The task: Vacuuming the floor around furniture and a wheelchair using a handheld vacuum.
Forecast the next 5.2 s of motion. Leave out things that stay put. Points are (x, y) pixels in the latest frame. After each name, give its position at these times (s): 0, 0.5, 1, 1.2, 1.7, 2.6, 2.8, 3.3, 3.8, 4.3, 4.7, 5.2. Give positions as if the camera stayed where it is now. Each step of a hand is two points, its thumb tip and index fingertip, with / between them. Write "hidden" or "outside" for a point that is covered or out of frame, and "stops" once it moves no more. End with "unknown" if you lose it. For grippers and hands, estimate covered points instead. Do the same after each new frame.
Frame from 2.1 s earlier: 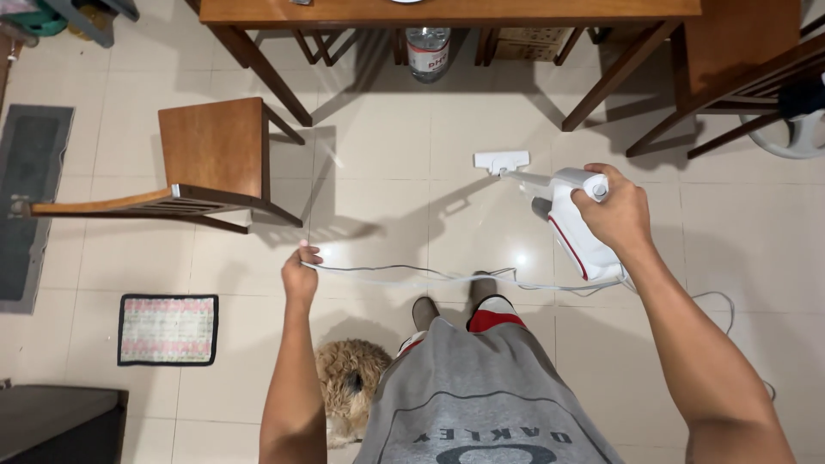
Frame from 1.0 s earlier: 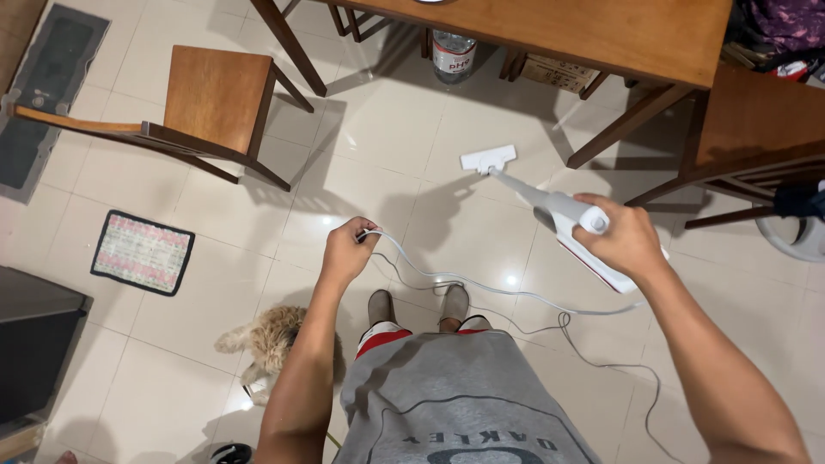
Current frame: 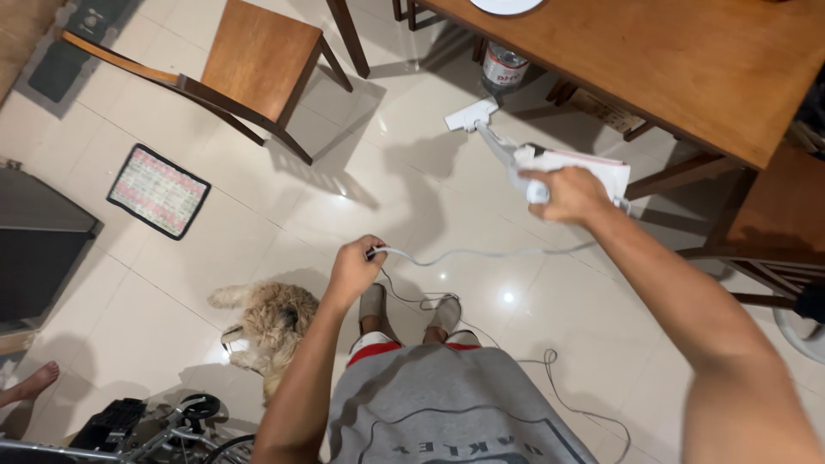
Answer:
white stick vacuum cleaner: (541, 168) (502, 159) (460, 150) (456, 148) (449, 185) (457, 246) (446, 214) (395, 143) (407, 99) (432, 83) (419, 77) (424, 57)
grey power cord: (428, 263) (416, 261) (397, 265) (391, 258) (392, 280) (390, 316) (380, 305) (307, 241) (303, 191) (344, 177) (348, 168) (336, 157)
left hand: (383, 252)/(383, 248) (377, 248)/(379, 242) (370, 248)/(374, 243) (371, 248)/(374, 243) (370, 250)/(373, 246) (367, 286)/(369, 280) (352, 275)/(354, 269) (289, 224)/(293, 222) (287, 189)/(291, 188) (330, 161)/(331, 159) (331, 151)/(331, 149) (322, 153)/(319, 153)
right hand: (537, 203)/(523, 171) (513, 199)/(510, 166) (469, 156)/(485, 134) (461, 149)/(480, 128) (453, 175)/(469, 147) (471, 223)/(485, 199) (458, 201)/(475, 179) (407, 140)/(429, 126) (425, 117)/(430, 111) (440, 93)/(453, 73) (425, 80)/(440, 66) (423, 49)/(445, 35)

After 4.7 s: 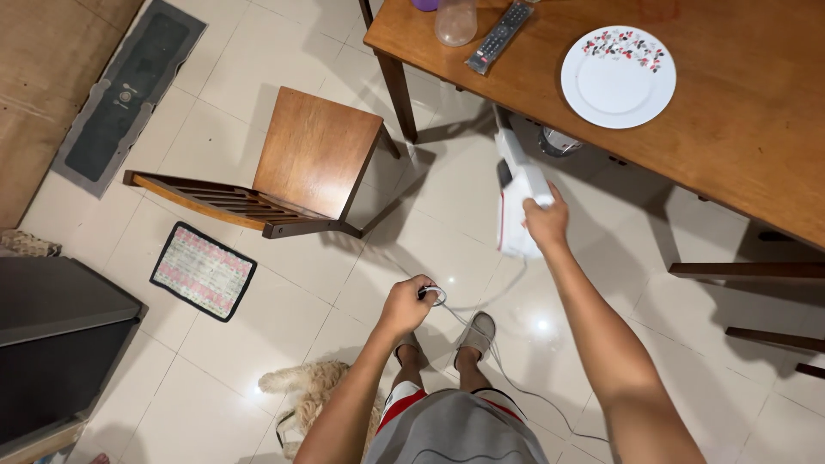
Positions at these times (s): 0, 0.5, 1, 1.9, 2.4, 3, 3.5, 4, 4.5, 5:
white stick vacuum cleaner: (518, 193) (516, 163) (515, 249) (423, 277) (426, 425) (477, 459) (435, 366) outside outside (469, 445)
grey power cord: (454, 312) (440, 301) (437, 347) (329, 369) (361, 404) (392, 449) (382, 435) (392, 445) (391, 463) (380, 438)
left hand: (435, 294)/(432, 288) (426, 299)/(420, 295) (421, 314)/(421, 309) (305, 344)/(309, 339) (342, 380)/(344, 370) (374, 436)/(374, 425) (345, 423)/(345, 412) (373, 420)/(373, 408) (392, 441)/(396, 426) (383, 421)/(388, 409)
right hand: (527, 201)/(541, 180) (517, 158)/(539, 138) (518, 259)/(541, 240) (430, 264)/(429, 268) (432, 413)/(441, 421) outside (439, 401)/(456, 365) outside outside (486, 446)/(485, 447)

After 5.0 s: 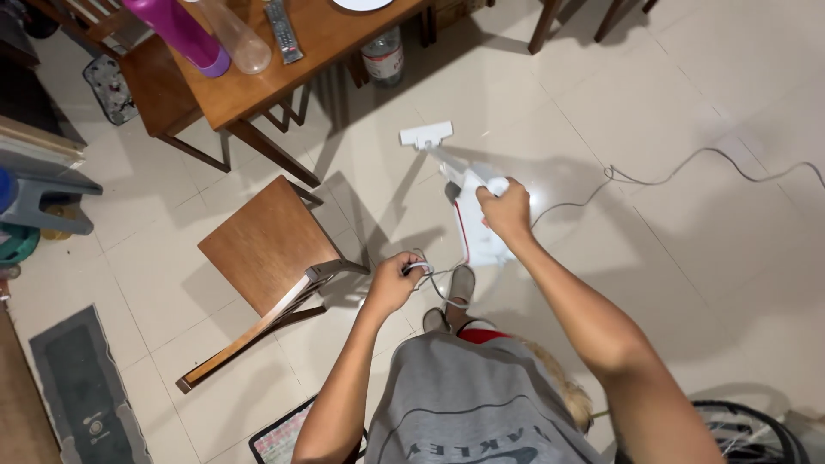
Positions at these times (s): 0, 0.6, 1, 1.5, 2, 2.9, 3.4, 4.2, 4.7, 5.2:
white stick vacuum cleaner: (474, 206) (464, 188) (397, 232) (349, 239) (340, 224) (294, 190) (410, 116) (483, 78) (401, 58) (478, 45)
grey power cord: (434, 281) (413, 265) (483, 225) (443, 242) (361, 299) (432, 291) (489, 235) (551, 185) (555, 137) (550, 137)
left hand: (422, 266)/(420, 261) (409, 247)/(403, 235) (388, 256)/(389, 225) (353, 232)/(364, 227) (342, 192)/(350, 200) (294, 206)/(296, 190) (393, 138)/(394, 124) (463, 97)/(462, 94) (370, 67)/(377, 61) (453, 60)/(457, 55)
right hand: (479, 190)/(484, 196) (476, 177)/(483, 182) (403, 192)/(430, 186) (421, 248)/(428, 241) (326, 253)/(333, 248) (430, 317)/(454, 325) (502, 249)/(519, 263) (575, 178)/(580, 189) (572, 141)/(583, 151) (568, 139)/(575, 152)

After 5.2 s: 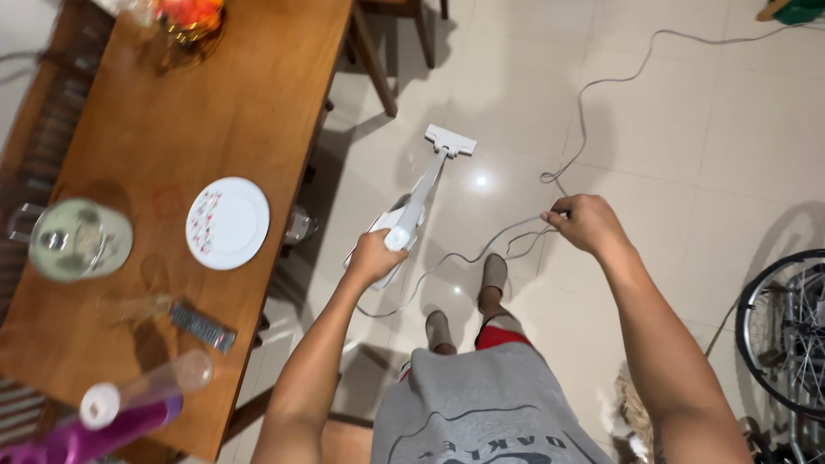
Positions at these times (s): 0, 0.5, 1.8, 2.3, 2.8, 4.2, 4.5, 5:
white stick vacuum cleaner: (405, 224) (445, 141) (418, 289) (495, 210) (525, 282) (568, 291) (595, 238) (596, 284)
grey power cord: (526, 224) (545, 182) (548, 272) (562, 285) (643, 299) (674, 298) (681, 287) (700, 288)
left hand: (403, 254)/(397, 243) (450, 158)/(444, 160) (408, 327)/(404, 308) (498, 224)/(493, 227) (519, 307)/(516, 313) (568, 321)/(557, 312) (596, 261)/(590, 263) (598, 308)/(595, 312)
right hand: (542, 216)/(553, 214) (556, 176)/(565, 176) (571, 268)/(567, 260) (581, 313)/(582, 310) (669, 299)/(670, 297) (733, 290)/(723, 284) (737, 288)/(735, 285) (739, 289)/(735, 285)

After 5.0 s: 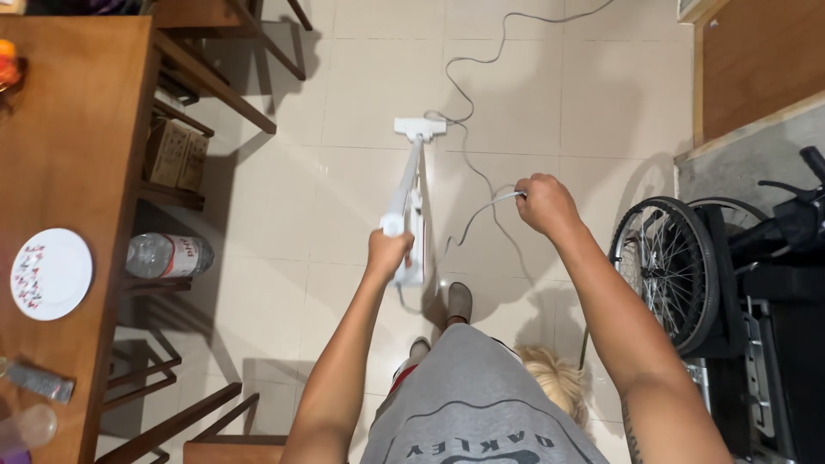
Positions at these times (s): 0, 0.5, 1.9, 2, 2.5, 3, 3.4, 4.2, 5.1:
white stick vacuum cleaner: (404, 217) (370, 318) (500, 293) (503, 298) (548, 285) (541, 229) (554, 271) (532, 456) (498, 356)
grey power cord: (492, 202) (487, 227) (480, 240) (472, 284) (460, 260) (467, 256) (458, 278) (369, 334) (368, 336)
left hand: (410, 238)/(407, 243) (365, 348)/(363, 350) (496, 330)/(475, 300) (499, 339)/(467, 303) (519, 399)/(516, 353) (532, 287)/(525, 300) (452, 301)/(440, 302) (346, 295)/(329, 298) (322, 324)/(306, 329)
right hand: (520, 196)/(518, 193) (514, 219)/(512, 217) (482, 313)/(486, 293) (484, 326)/(489, 305) (546, 291)/(549, 287) (541, 225)/(545, 222) (545, 282)/(553, 275) outside (494, 371)/(501, 363)

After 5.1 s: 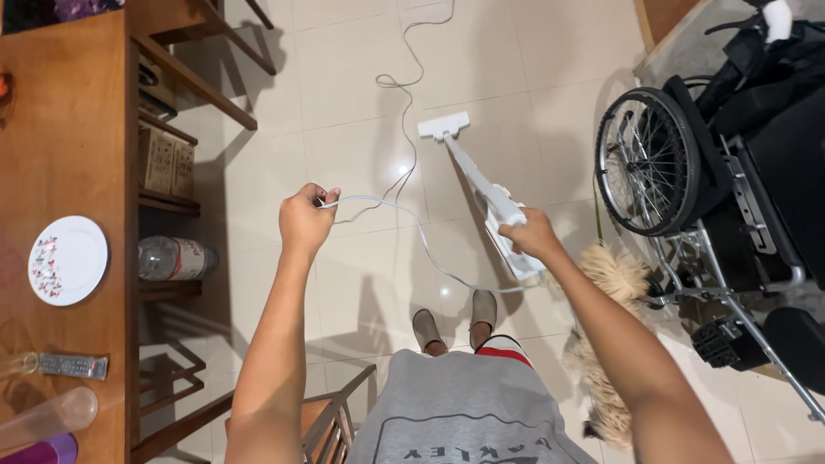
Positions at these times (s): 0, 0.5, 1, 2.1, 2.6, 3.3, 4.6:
white stick vacuum cleaner: (503, 217) (541, 270) (500, 187) (494, 31) outside outside outside
grey power cord: (382, 201) (389, 165) (388, 129) outside outside outside outside
left hand: (338, 191)/(325, 201) (366, 147)/(349, 157) (357, 118)/(342, 129) outside outside outside outside
right hand: (501, 228)/(506, 225) (550, 260)/(549, 264) (514, 177)/(512, 183) (506, 24)/(505, 35) outside outside outside

